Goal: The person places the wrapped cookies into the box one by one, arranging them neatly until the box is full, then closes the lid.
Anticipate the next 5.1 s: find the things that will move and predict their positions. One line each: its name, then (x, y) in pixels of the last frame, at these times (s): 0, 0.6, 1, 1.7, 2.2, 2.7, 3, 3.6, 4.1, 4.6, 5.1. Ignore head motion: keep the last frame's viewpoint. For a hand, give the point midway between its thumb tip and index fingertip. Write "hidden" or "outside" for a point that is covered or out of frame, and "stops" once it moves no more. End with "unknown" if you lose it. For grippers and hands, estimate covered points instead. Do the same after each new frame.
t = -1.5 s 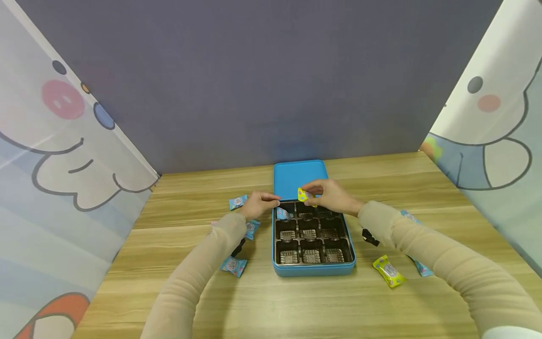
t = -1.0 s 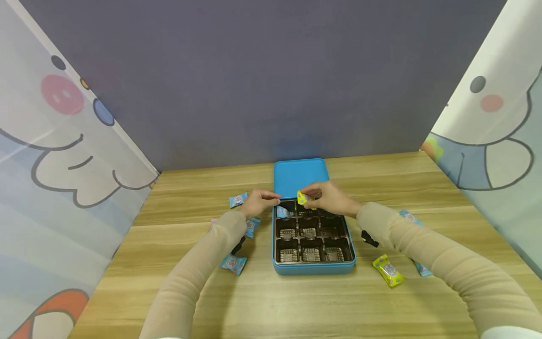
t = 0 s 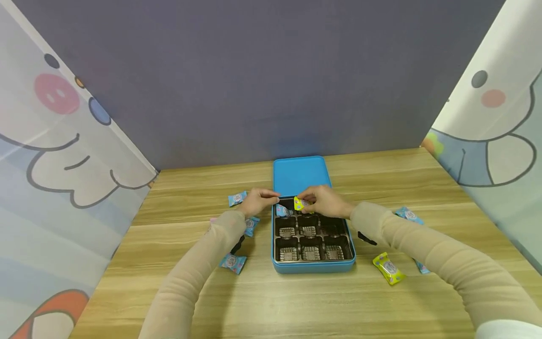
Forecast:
right hand: (300, 206) (300, 209) (300, 210) (300, 210) (303, 206) (318, 191) (339, 186) (362, 186) (387, 194) (412, 198) (420, 209)

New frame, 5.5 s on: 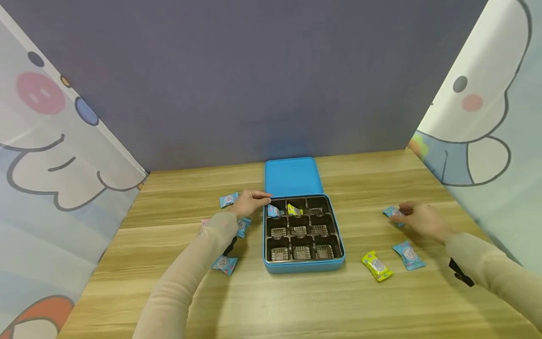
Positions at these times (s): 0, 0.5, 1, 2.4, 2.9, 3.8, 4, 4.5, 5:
blue wrapped cookie: (395, 216) (394, 214) (393, 213) (382, 202) (374, 199) (360, 191) (357, 190) (348, 187) (337, 185)
right hand: (400, 215) (397, 216) (396, 216) (386, 205) (377, 201) (364, 195) (360, 193) (349, 189) (338, 187)

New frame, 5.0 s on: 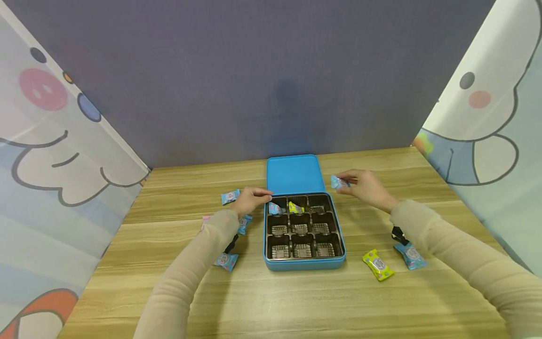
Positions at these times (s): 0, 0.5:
right hand: (340, 185) (328, 186)

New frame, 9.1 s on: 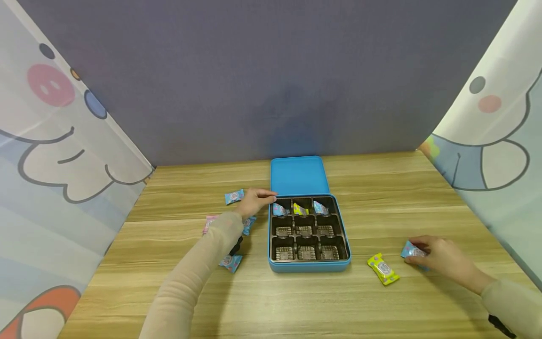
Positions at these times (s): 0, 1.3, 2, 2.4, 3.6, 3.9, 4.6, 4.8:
blue wrapped cookie: (413, 252) (414, 250) (404, 227) (388, 214) (348, 203) (336, 204) (319, 207) (314, 207)
right hand: (415, 255) (417, 257) (405, 232) (389, 218) (347, 205) (334, 207) (315, 209) (311, 210)

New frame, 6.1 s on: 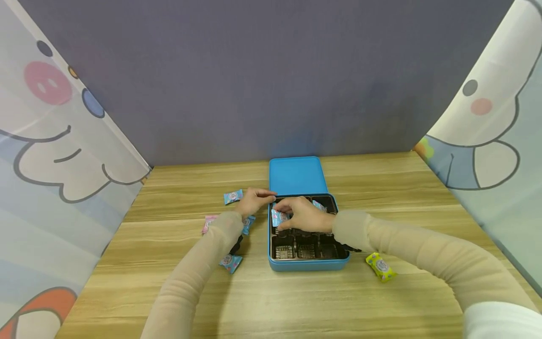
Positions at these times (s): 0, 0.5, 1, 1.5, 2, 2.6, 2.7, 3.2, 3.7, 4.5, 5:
right hand: (274, 222) (274, 226) (276, 231) (276, 231) (276, 230) (272, 228) (271, 229) (272, 233) (271, 234) (275, 230) (286, 219)

